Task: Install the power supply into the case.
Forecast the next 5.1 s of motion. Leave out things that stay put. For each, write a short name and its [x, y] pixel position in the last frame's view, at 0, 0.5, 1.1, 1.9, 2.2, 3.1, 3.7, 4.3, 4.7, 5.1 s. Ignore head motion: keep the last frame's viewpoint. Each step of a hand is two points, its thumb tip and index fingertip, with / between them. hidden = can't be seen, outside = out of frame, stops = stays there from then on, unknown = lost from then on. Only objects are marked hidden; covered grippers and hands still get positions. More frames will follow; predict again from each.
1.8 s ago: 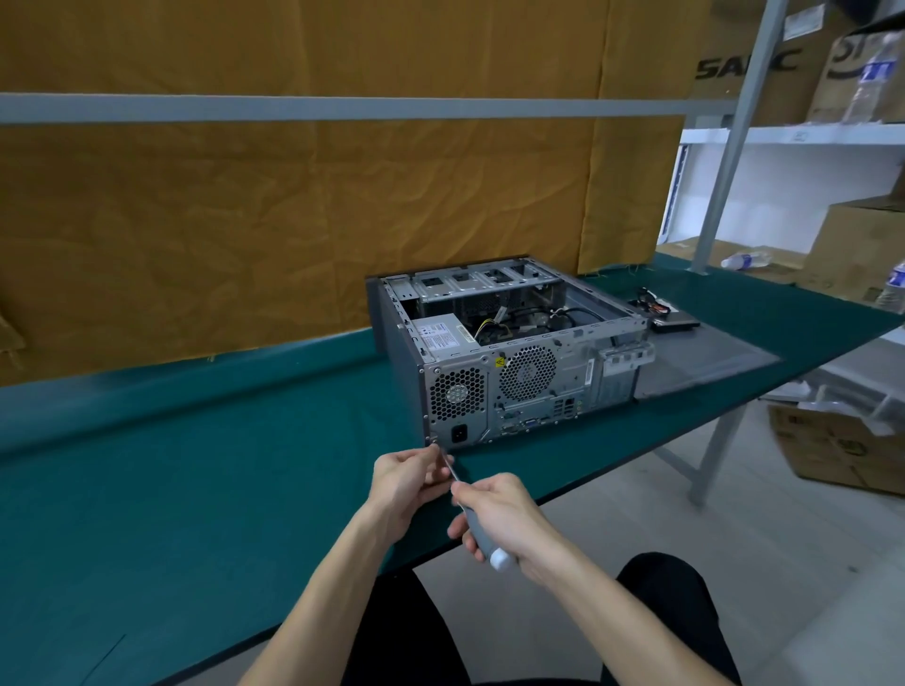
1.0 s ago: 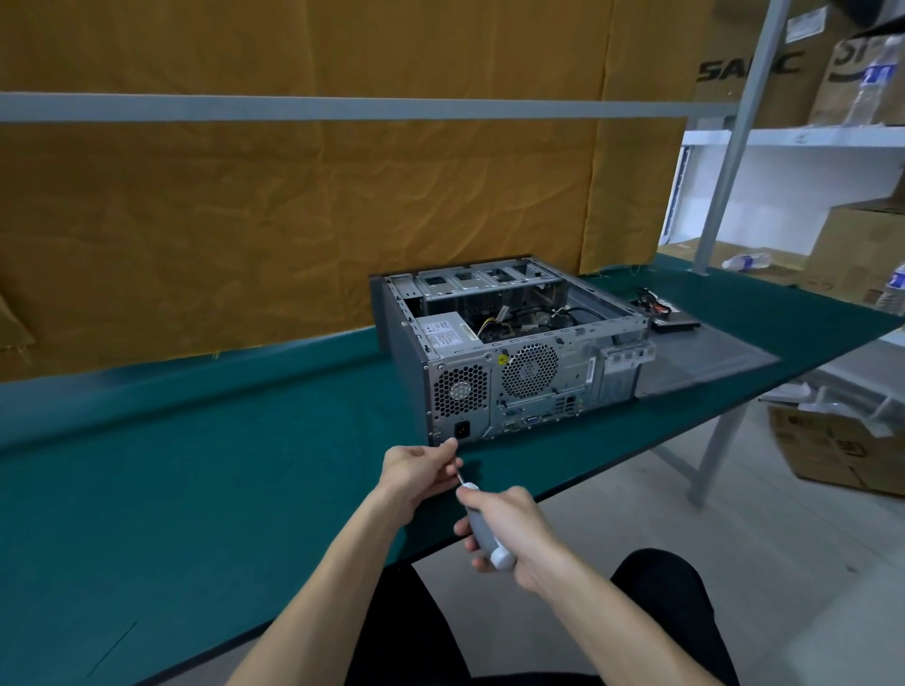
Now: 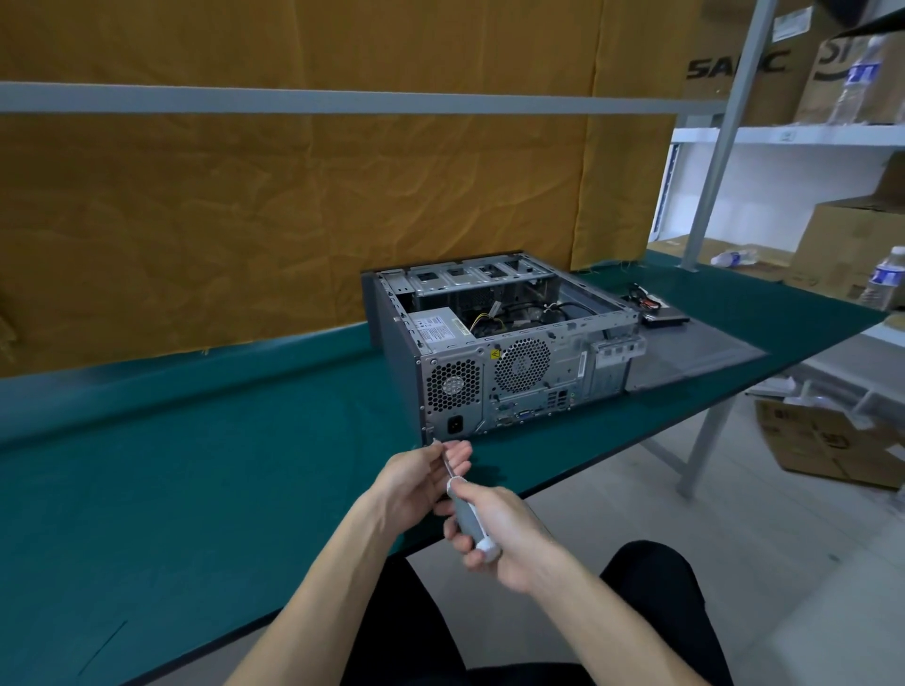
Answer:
gray and white screwdriver: [460, 502] [466, 487] [463, 489] [477, 484] [496, 492] [487, 496] [480, 493] [471, 485] stops
left hand: [441, 445]/[465, 447] [445, 446]/[464, 450] [437, 449]/[456, 448] [418, 443]/[417, 419] [420, 445]/[416, 412] [443, 443]/[420, 423] [440, 440]/[416, 417] [429, 448]/[420, 415] [429, 451]/[421, 417] [434, 446]/[419, 417]
right hand: [448, 484]/[444, 508] [460, 491]/[473, 508] [451, 468]/[438, 505] [463, 474]/[481, 502] [480, 487]/[490, 501] [474, 493]/[475, 491] [465, 487]/[473, 498] [458, 473]/[471, 505] [456, 466]/[470, 499] [458, 454]/[477, 500]

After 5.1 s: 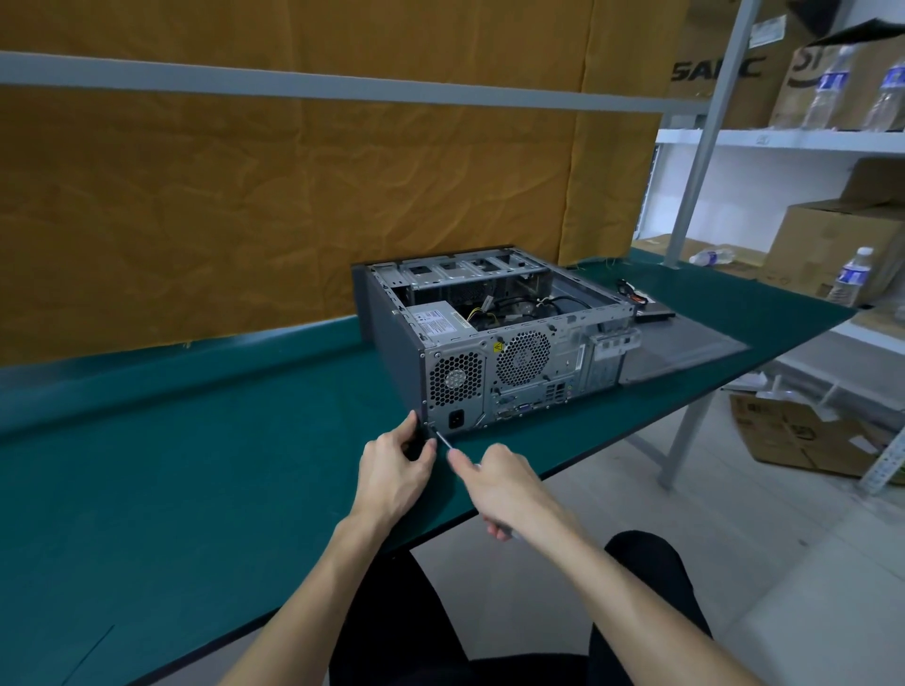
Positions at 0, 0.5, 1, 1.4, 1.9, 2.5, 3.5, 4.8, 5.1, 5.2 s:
gray and white screwdriver: [471, 470] [472, 469] [462, 465] [464, 485] [461, 491] [476, 432] [476, 430] [490, 412] [480, 405] [487, 412]
left hand: [431, 439]/[415, 410] [423, 447]/[413, 408] [420, 453]/[415, 410] [420, 453]/[418, 408] [424, 443]/[423, 415] [450, 368]/[450, 366] [450, 369]/[447, 366] [459, 370]/[482, 373] [462, 360]/[475, 377] [437, 354]/[441, 380]
right hand: [458, 446]/[477, 492] [462, 466]/[482, 484] [458, 461]/[473, 491] [447, 460]/[453, 492] [446, 457]/[450, 491] [455, 401]/[456, 432] [457, 401]/[454, 426] [477, 390]/[466, 425] [478, 402]/[486, 417] [480, 403]/[477, 423]

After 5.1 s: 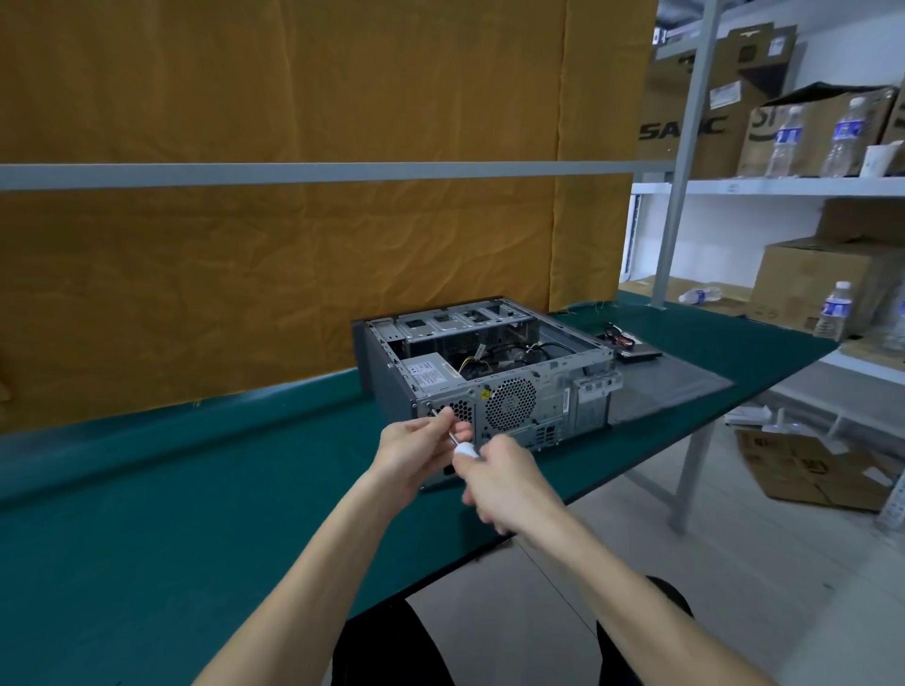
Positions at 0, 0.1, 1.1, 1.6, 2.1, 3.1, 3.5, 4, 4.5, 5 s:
gray and white screwdriver: [467, 451] [472, 458] [460, 434] [458, 444] [476, 503] [467, 526] [469, 525] [459, 520] [470, 463] [467, 456]
left hand: [450, 409]/[463, 425] [427, 405]/[431, 429] [425, 408]/[423, 382] [425, 408]/[423, 381] [437, 468]/[397, 432] [431, 484]/[403, 442] [431, 482]/[404, 441] [430, 482]/[405, 443] [434, 421]/[448, 434] [444, 418]/[440, 412]
right hand: [464, 449]/[473, 462] [466, 449]/[464, 468] [461, 429]/[476, 454] [454, 443]/[471, 468] [457, 495]/[475, 520] [452, 519]/[471, 540] [453, 518]/[472, 539] [449, 511]/[462, 536] [455, 458]/[464, 479] [448, 446]/[456, 465]

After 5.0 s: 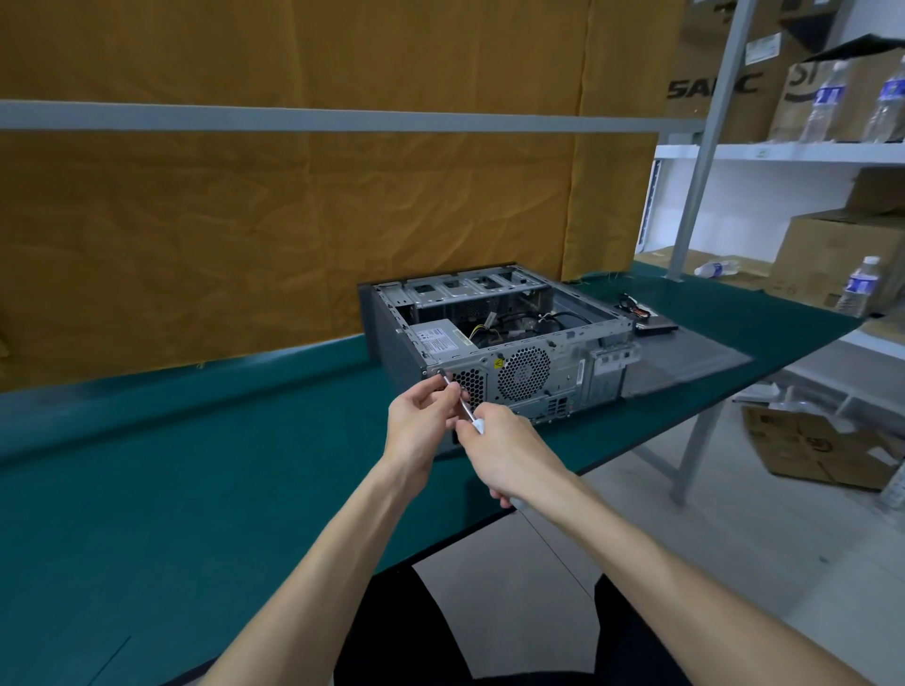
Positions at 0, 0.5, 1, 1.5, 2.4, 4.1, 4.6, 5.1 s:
gray and white screwdriver: [479, 426] [478, 425] [469, 401] [619, 364] [599, 324] hidden [588, 321] [601, 310]
left hand: [455, 387]/[451, 380] [454, 390]/[452, 382] [426, 376]/[433, 389] [489, 324]/[493, 322] [577, 286]/[581, 287] stops
right hand: [460, 415]/[467, 435] [466, 418]/[473, 428] [480, 426]/[486, 433] [589, 366]/[598, 375] [590, 329]/[593, 336] unknown

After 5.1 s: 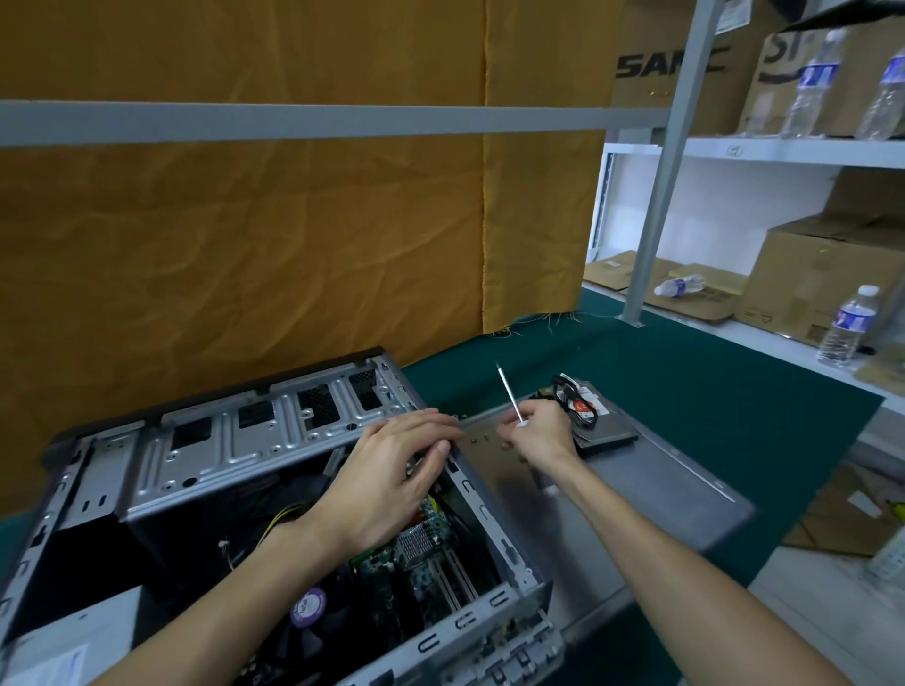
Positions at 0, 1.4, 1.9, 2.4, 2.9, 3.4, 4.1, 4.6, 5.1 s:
gray and white screwdriver: [522, 423] outside outside outside outside outside outside outside outside
left hand: [450, 439]/[466, 427] outside outside outside outside outside outside outside outside
right hand: [501, 434]/[502, 428] outside outside outside outside outside outside outside outside

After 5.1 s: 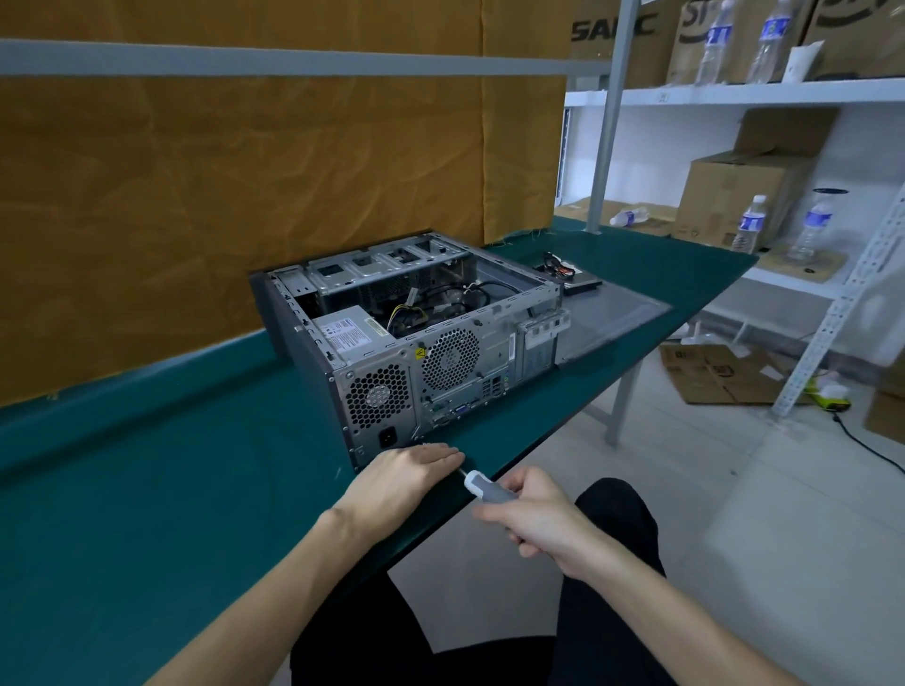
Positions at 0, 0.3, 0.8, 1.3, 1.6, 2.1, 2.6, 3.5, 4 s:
left hand: [436, 476]/[463, 446] [447, 476]/[460, 456] [444, 480]/[466, 452] [447, 478]/[466, 446] [443, 474]/[465, 438] [431, 472]/[448, 444] [371, 393]/[359, 347] stops
right hand: [472, 501]/[493, 497] [486, 472]/[478, 517] [473, 503]/[495, 506] [476, 492]/[497, 485] [468, 501]/[496, 502] [467, 473]/[481, 507] [455, 479]/[461, 512] [445, 496]/[477, 520] [456, 470]/[485, 507]

